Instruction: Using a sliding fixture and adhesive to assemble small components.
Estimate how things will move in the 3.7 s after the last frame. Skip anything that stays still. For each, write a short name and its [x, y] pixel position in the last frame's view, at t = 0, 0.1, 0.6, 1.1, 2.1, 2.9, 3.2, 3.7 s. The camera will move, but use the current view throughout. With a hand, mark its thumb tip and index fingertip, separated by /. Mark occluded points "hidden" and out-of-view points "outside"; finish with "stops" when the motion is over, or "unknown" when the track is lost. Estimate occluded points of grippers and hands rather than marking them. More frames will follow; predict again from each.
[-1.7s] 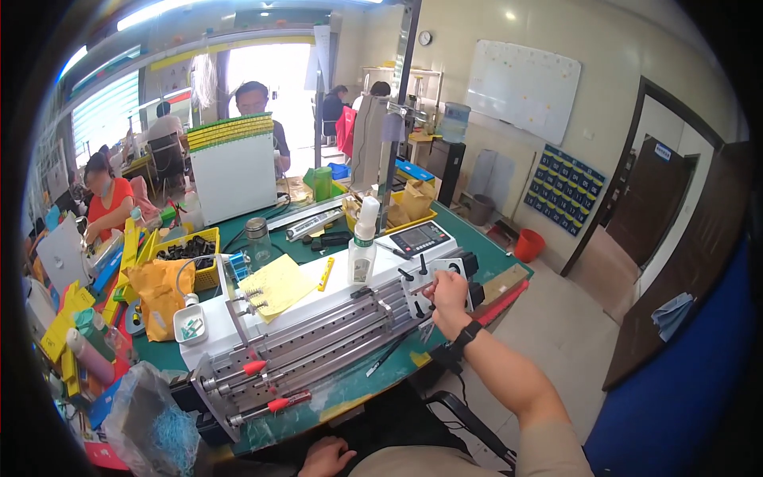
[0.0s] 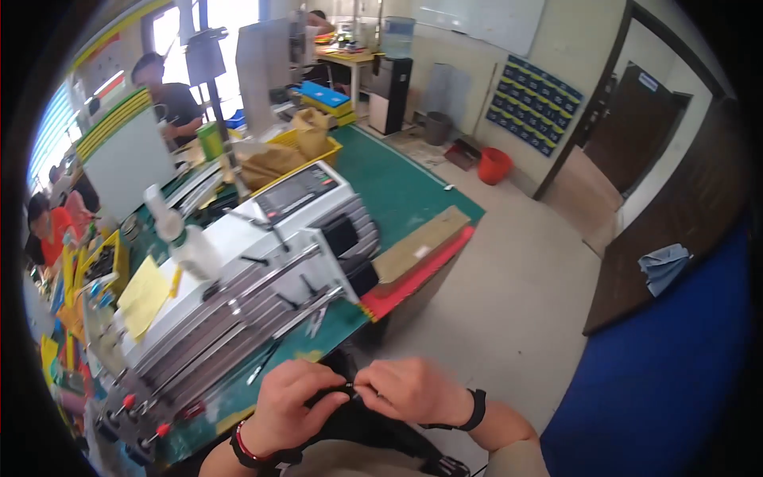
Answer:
small thin rod component: [351, 389] [395, 356] [466, 253] hidden hidden hidden hidden hidden
small thin rod component: hidden hidden hidden hidden hidden [309, 359] [301, 327] [305, 317]
left hand: [341, 399]/[336, 387] [377, 375]/[377, 356] [369, 356]/[361, 316] [375, 356]/[362, 315] [375, 353]/[366, 313] [300, 363]/[304, 360] [288, 336]/[295, 334] [301, 339]/[307, 337]
right hand: [358, 392]/[362, 384] [405, 352]/[409, 348] [465, 251]/[467, 250] [450, 276]/[453, 271] [447, 273]/[451, 272] [314, 363]/[316, 361] [308, 329]/[312, 330] [307, 295]/[314, 296]

